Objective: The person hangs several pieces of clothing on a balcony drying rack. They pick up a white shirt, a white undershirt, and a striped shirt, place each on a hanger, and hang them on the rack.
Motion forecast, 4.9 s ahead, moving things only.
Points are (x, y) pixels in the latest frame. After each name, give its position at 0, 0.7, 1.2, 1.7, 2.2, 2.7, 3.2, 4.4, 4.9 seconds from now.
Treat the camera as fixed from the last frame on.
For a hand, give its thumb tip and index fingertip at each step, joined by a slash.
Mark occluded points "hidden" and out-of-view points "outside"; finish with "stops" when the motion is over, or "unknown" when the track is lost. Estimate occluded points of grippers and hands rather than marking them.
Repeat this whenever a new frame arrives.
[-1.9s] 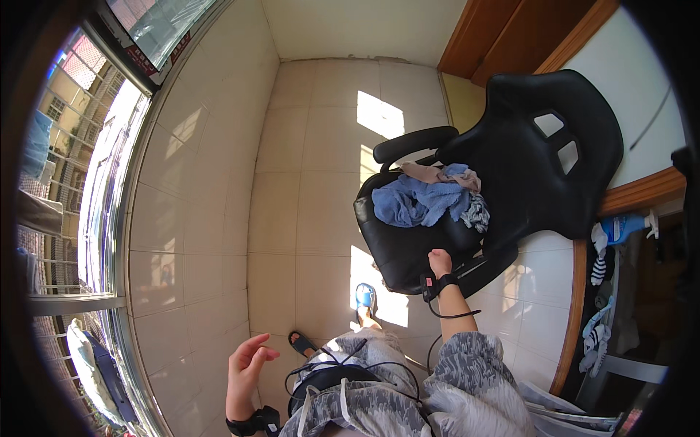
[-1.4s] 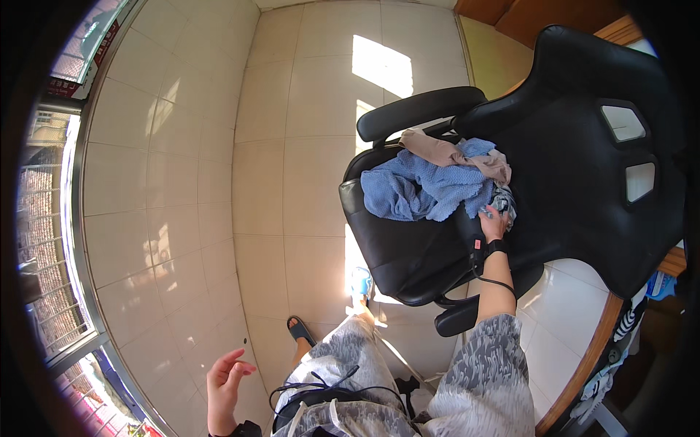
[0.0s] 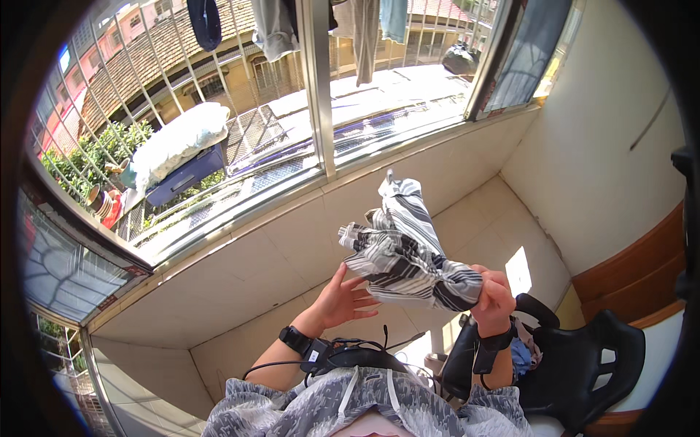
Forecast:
black, grey and white striped shirt: (405, 251) (204, 295) (238, 285) (242, 263) (272, 247) (264, 289) (266, 282) (249, 283) (260, 291)
left hand: (344, 265)/(373, 277) (229, 272)/(236, 262) (233, 280)/(240, 276) (222, 300)/(229, 289) (224, 323)/(223, 319) (227, 287)/(240, 271) (263, 310)/(258, 305) (237, 296)/(221, 291) (240, 305)/(221, 295)
right hand: (487, 284)/(483, 303) (254, 297)/(250, 273) (257, 265)/(257, 273) (274, 195)/(272, 206) (327, 139)/(316, 143) (288, 281)/(272, 258) (259, 235)/(253, 246) (260, 279)/(250, 262) (264, 267)/(260, 274)

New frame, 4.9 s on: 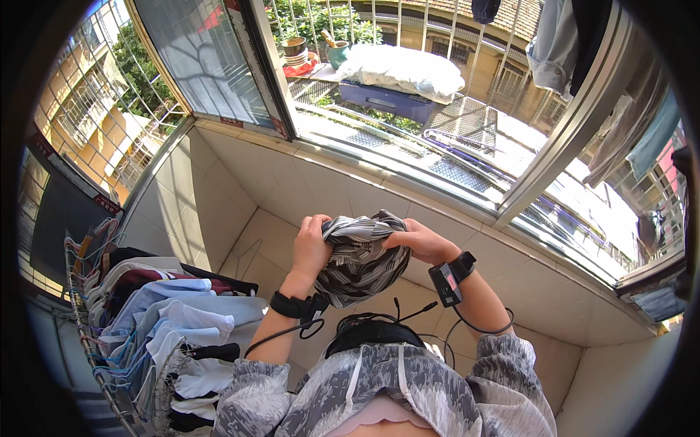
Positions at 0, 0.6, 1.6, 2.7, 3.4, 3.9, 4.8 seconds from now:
black, grey and white striped shirt: (363, 255) (351, 257) (407, 194) (357, 260) (391, 242) (397, 249) (374, 239)
left hand: (333, 237)/(328, 214) (327, 219)/(353, 215) (358, 261)/(358, 264) (346, 261)/(344, 221) (337, 247)/(339, 234) (376, 240)/(376, 236) (277, 238)/(281, 221)
right hand: (384, 237)/(375, 237) (382, 234)/(376, 225) (479, 131)/(440, 123) (380, 241)/(372, 234) (404, 184)/(392, 189) (397, 191)/(386, 200) (452, 167)/(442, 172)

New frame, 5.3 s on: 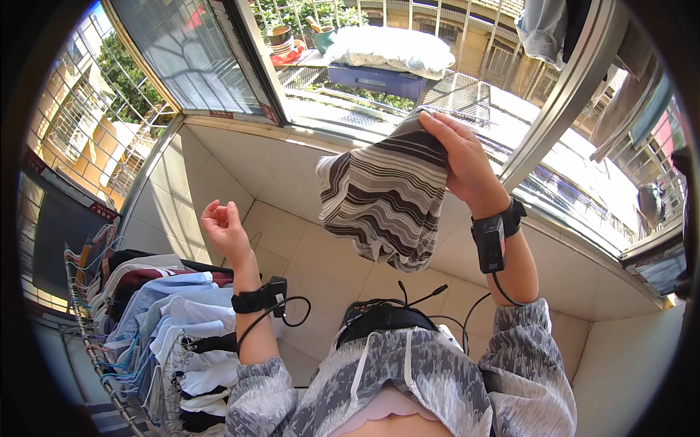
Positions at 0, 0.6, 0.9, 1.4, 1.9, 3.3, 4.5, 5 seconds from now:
black, grey and white striped shirt: (385, 197) (385, 202) (334, 245) (290, 250) (269, 228) (167, 246) (150, 173) (213, 173)
light blue wire hanger: hidden hidden hidden hidden hidden (90, 272) (166, 106) (223, 140)
left hand: (236, 205)/(226, 203) (344, 227)/(344, 213) (314, 191)/(317, 193) (247, 248)/(237, 245) (240, 264)/(238, 264) (155, 241)/(161, 242) (140, 147)/(147, 152) (182, 139)/(185, 142)
right hand: (426, 117)/(411, 123) (413, 126)/(413, 138) (352, 249)/(370, 249) (312, 191)/(309, 195) (300, 202)/(303, 207) (96, 274)/(100, 279) (182, 99)/(176, 119) (220, 136)/(234, 145)

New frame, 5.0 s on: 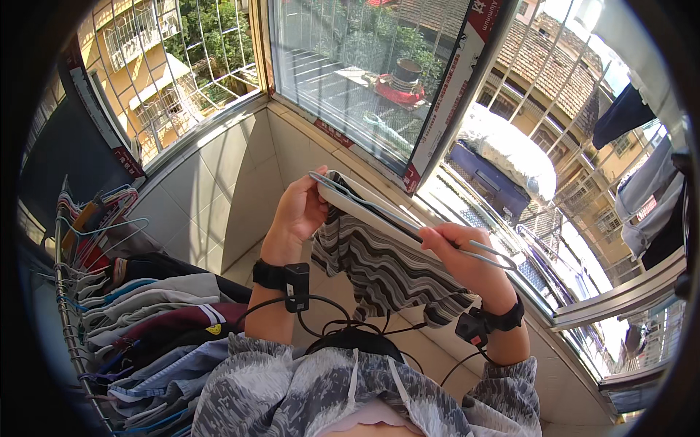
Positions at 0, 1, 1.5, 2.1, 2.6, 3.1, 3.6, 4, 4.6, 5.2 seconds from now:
black, grey and white striped shirt: (377, 257) (481, 343) (501, 333) (515, 352) (514, 359) (513, 360) (515, 359) (517, 337) (510, 261) (495, 240)
light blue wire hanger: (410, 224) (511, 319) (535, 326) (519, 314) (511, 334) (514, 335) (512, 323) (496, 288) (452, 200) (427, 178)
left hand: (319, 165)/(324, 174) (490, 310)/(488, 291) (464, 266)/(465, 258) (520, 316)/(521, 310) (515, 333)/(516, 328) (520, 329)/(524, 324) (522, 316)/(522, 309) (503, 283)/(505, 277) (455, 188)/(447, 187) (429, 167)/(423, 168)
right hand: (429, 233)/(429, 245) (511, 323)/(509, 319) (551, 333)/(549, 328) (572, 328)/(566, 320) (571, 343)/(563, 337) (562, 343)/(561, 334) (563, 339)/(566, 329) (543, 337)/(563, 318) (537, 286)/(544, 277) (523, 258)/(531, 246)

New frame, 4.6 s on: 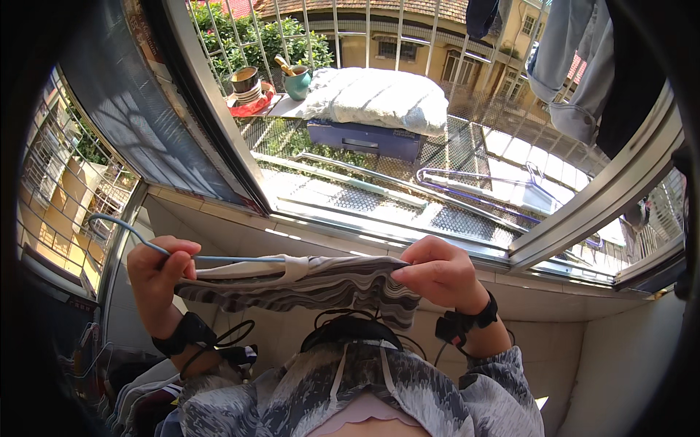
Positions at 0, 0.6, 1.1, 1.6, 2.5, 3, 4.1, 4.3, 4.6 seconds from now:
black, grey and white striped shirt: (306, 286) (298, 257) (308, 264) (309, 257) (303, 256) (283, 251) (308, 261) (362, 237) (484, 260)
light blue wire hanger: (197, 260) (197, 234) (208, 234) (210, 229) (208, 248) (208, 271) (270, 163) (332, 48) (492, 41)
pale green forked clothes pole: (339, 178) (339, 178) (339, 178) (339, 178) (339, 178) (339, 178) (474, 194) (472, 219) (440, 207)
left hand: (185, 253)/(190, 249) (187, 227)/(193, 226) (197, 227)/(202, 224) (198, 223)/(204, 220) (204, 245)/(206, 240) (206, 273)/(209, 267) (257, 149)/(269, 142) (326, 31)/(342, 31) outside/(499, 13)
right hand: (404, 280)/(398, 272) (366, 252)/(373, 230) (389, 270)/(385, 242) (382, 264)/(381, 227) (388, 246)/(378, 236) (417, 162)/(416, 146) (451, 295)/(458, 306) (434, 314)/(440, 324) (424, 314)/(427, 323)

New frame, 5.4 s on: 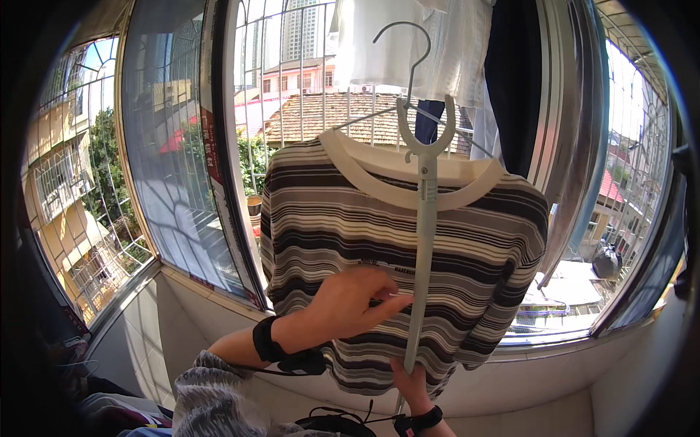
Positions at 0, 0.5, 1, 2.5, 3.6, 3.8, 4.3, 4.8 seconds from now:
black, grey and white striped shirt: (394, 262) (365, 129) (340, 40) hidden hidden hidden hidden hidden
light blue wire hanger: (409, 109) outside hidden hidden hidden hidden hidden hidden
pale green forked clothes pole: (423, 257) (389, 142) (353, 38) (314, 282) hidden hidden hidden hidden
left hand: (399, 295)/(387, 288) (390, 147)/(407, 145) (289, 301)/(312, 267) (286, 345)/(298, 345) outside outside outside outside
right hand: (390, 360)/(390, 369) (379, 345)/(381, 353) (377, 139)/(376, 166) (377, 306)/(383, 300) unknown

